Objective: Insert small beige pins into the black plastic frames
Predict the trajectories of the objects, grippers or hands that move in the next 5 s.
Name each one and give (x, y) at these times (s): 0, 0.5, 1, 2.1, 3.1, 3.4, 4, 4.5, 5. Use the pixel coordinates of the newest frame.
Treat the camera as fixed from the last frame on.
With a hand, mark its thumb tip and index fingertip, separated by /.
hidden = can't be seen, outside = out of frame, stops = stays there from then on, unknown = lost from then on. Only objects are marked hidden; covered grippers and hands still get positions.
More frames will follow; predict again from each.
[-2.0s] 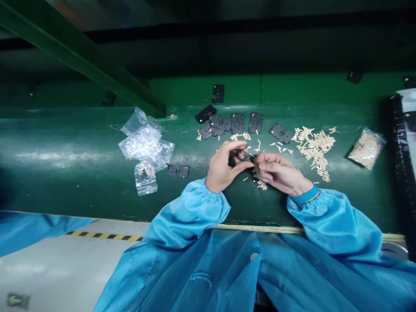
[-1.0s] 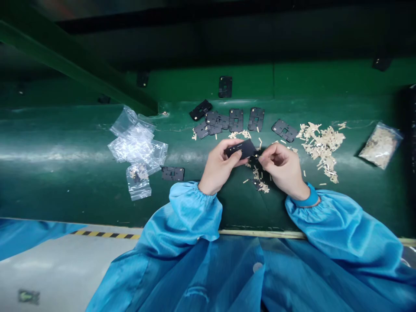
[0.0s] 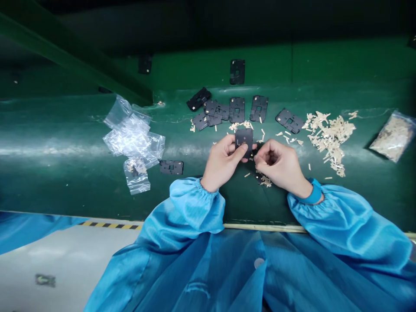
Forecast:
left hand: (252, 145)/(249, 143) (251, 145)/(251, 145) (246, 145)/(245, 151) (245, 149)/(249, 147) (247, 147)/(249, 145) (249, 146)/(250, 144) (251, 145)/(250, 144) (249, 146)/(249, 142) (247, 143)/(248, 140)

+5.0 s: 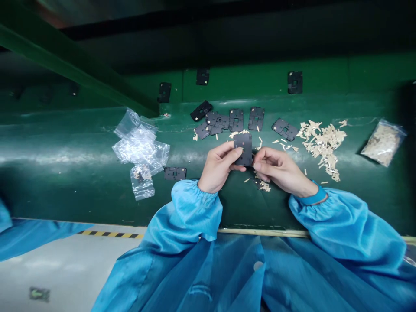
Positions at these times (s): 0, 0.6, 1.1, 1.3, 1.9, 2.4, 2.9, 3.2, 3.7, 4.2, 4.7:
black plastic frame: (243, 149) (249, 155) (249, 156) (249, 156) (240, 150) (242, 151) (238, 148) (238, 150) (238, 150) (237, 150) (287, 75)
left hand: (245, 150)/(246, 148) (252, 155)/(253, 154) (252, 154)/(253, 156) (252, 154)/(252, 156) (246, 150)/(243, 149) (249, 151)/(242, 158) (244, 148)/(237, 155) (247, 151)/(239, 156) (246, 150)/(239, 155) (248, 149)/(240, 157) (241, 144)/(245, 143)
right hand: (254, 165)/(258, 166) (257, 166)/(262, 168) (254, 172)/(258, 170) (252, 174)/(258, 170) (257, 165)/(255, 164) (256, 166)/(259, 164) (256, 161)/(256, 159) (253, 160)/(257, 162) (254, 160)/(257, 161) (248, 166)/(257, 162) (289, 79)/(294, 78)

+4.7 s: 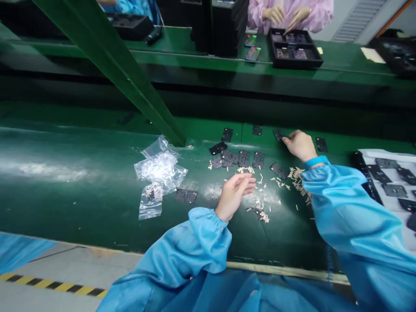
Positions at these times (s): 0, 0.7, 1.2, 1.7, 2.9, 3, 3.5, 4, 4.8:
black plastic frame: (280, 136) (306, 147) stops
black plastic frame: (257, 130) (255, 161) (243, 180) (243, 180) (248, 183) stops
left hand: (251, 176)/(251, 176) (247, 175)/(244, 165) (246, 175)/(243, 173) (246, 176)/(244, 172) (256, 189)/(249, 185) stops
right hand: (281, 138)/(284, 138) (261, 150)/(261, 157) (260, 199)/(259, 197) (260, 199)/(257, 196) (257, 194)/(260, 196) stops

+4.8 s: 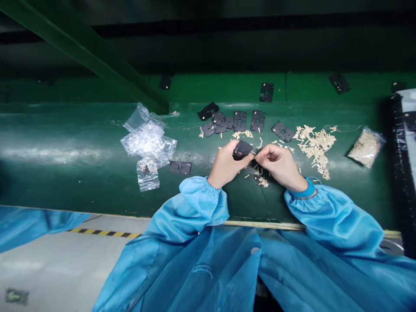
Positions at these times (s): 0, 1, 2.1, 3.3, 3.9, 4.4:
black plastic frame: (242, 150) (241, 148) (243, 150) (242, 150) (244, 158) (235, 140)
left hand: (253, 156)/(246, 153) (253, 155)/(246, 152) (253, 156)/(245, 153) (252, 155)/(246, 144) (258, 169)/(247, 148) (247, 145)/(240, 138)
right hand: (255, 160)/(259, 160) (259, 158)/(258, 155) (262, 154)/(258, 155) (272, 141)/(274, 149) (260, 164)/(261, 170) (258, 160)/(264, 161)

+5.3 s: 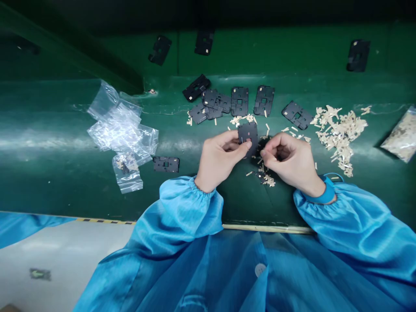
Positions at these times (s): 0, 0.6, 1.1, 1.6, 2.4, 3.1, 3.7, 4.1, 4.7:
black plastic frame: (248, 138) (250, 138) (251, 138) (250, 138) (250, 140) (252, 144) (252, 143) (256, 147) (255, 142)
left hand: (254, 143)/(250, 138) (254, 143)/(252, 141) (254, 143)/(253, 139) (256, 143)/(253, 140) (256, 145)/(253, 139) (256, 147)/(256, 140) (257, 147)/(257, 140) (261, 149)/(260, 145) (260, 145)/(257, 143)
right hand: (260, 154)/(266, 155) (259, 156)/(264, 156) (257, 153)/(265, 155) (258, 153)/(265, 154) (258, 157)/(268, 157) (259, 162)/(270, 164) (267, 158)/(266, 161) (268, 163)/(268, 164) (264, 163)/(267, 157)

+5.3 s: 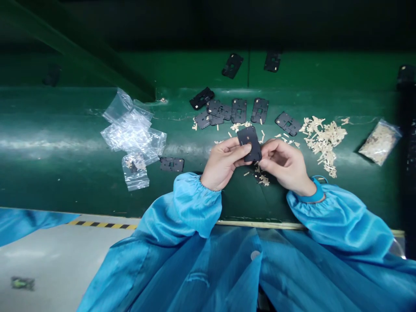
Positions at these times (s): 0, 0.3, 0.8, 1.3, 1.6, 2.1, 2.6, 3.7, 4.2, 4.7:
black plastic frame: (250, 143) (252, 146) (245, 140) (247, 141) (246, 140) (242, 139) (243, 140) (316, 63) stops
black plastic frame: (232, 65) (232, 65) (232, 65) (232, 65) (232, 65) (232, 65) (232, 65) (282, 57) (262, 90) (251, 142)
left hand: (254, 146)/(251, 146) (257, 149)/(255, 146) (252, 143)/(248, 139) (251, 144)/(249, 139) (250, 144)/(248, 139) (248, 140)/(244, 137) (249, 140)/(245, 137) (246, 138)/(248, 135) unknown
right hand: (259, 162)/(262, 157) (264, 151)/(265, 161) (253, 157)/(258, 153) (256, 154)/(257, 155) (256, 155)/(256, 155) (251, 158)/(254, 151) (256, 153)/(255, 152) (271, 71)/(282, 63) (273, 90)/(272, 91) (280, 139)/(273, 138)

